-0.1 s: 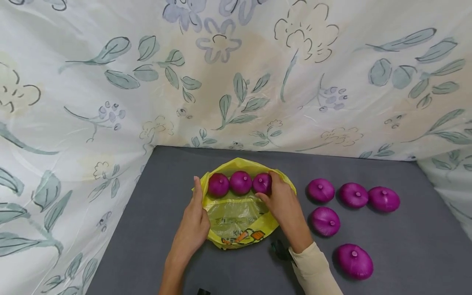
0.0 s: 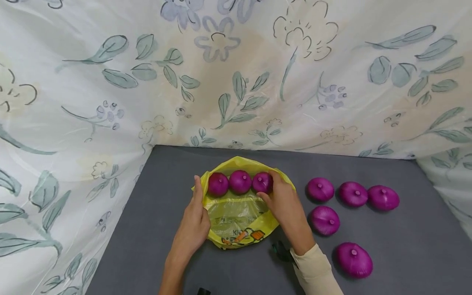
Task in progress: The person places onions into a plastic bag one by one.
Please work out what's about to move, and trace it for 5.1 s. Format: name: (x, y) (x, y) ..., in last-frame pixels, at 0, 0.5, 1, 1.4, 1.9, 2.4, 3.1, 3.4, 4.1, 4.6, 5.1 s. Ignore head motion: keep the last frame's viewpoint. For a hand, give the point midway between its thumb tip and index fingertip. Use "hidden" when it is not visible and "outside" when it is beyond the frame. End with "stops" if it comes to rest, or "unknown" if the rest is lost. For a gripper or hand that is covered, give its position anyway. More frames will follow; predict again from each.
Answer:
purple onion: (355, 260) (355, 260) (355, 260) (355, 260) (355, 260) (355, 260) (355, 260) (355, 260) (355, 260) (352, 256) (342, 251)
right hand: (265, 183) (285, 180) (317, 178) (357, 185) (399, 204) (418, 232) (413, 261) (392, 256) (352, 250) (348, 253) (337, 249)

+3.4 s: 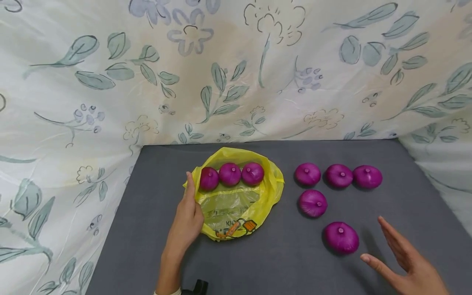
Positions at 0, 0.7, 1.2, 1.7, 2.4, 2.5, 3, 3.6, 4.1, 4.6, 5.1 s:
purple onion: (342, 238) (342, 238) (336, 236) (326, 233) (305, 209) (302, 207) (282, 200) (245, 192) (239, 186) (222, 190) (211, 196)
right hand: (376, 233) (339, 231) (336, 234) (325, 231) (307, 211) (305, 210) (284, 201) (246, 193) (238, 187) (220, 192) (210, 197)

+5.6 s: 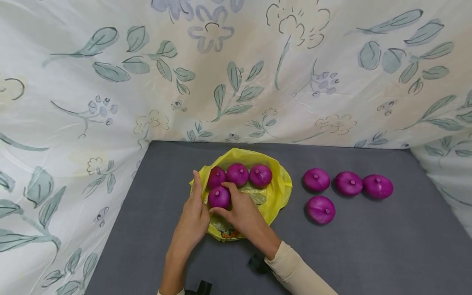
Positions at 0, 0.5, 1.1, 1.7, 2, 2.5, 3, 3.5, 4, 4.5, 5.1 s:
right hand: (218, 197) (217, 201) (222, 200) (241, 183) (248, 178) (273, 175) (295, 179) (319, 184) (349, 187) (384, 190) (400, 195)

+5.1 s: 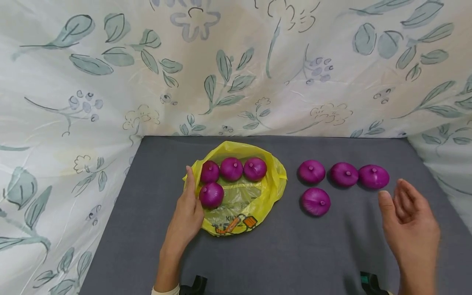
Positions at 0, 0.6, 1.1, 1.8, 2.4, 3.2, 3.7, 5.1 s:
purple onion: (316, 202) (316, 202) (312, 202) (311, 202) (310, 200) (303, 187) (284, 183) (249, 182)
right hand: (397, 186) (330, 198) (317, 198) (313, 200) (312, 197) (303, 187) (286, 183) (249, 183)

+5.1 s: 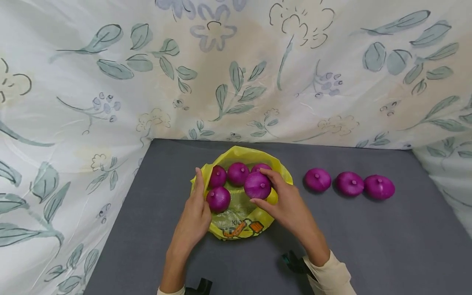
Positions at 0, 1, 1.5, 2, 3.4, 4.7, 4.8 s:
purple onion: (257, 186) (245, 192) (243, 195) (241, 195) (246, 199) stops
right hand: (257, 187) (244, 192) (243, 195) (242, 195) (267, 181) (362, 183) (372, 186)

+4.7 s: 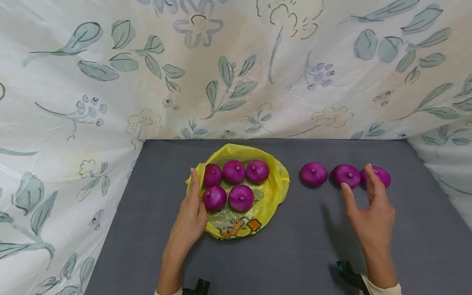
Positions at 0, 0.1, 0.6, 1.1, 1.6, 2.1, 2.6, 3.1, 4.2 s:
right hand: (358, 178) (368, 181) (427, 190) (431, 180) (404, 172) (388, 170) (376, 170) (374, 170) (382, 174)

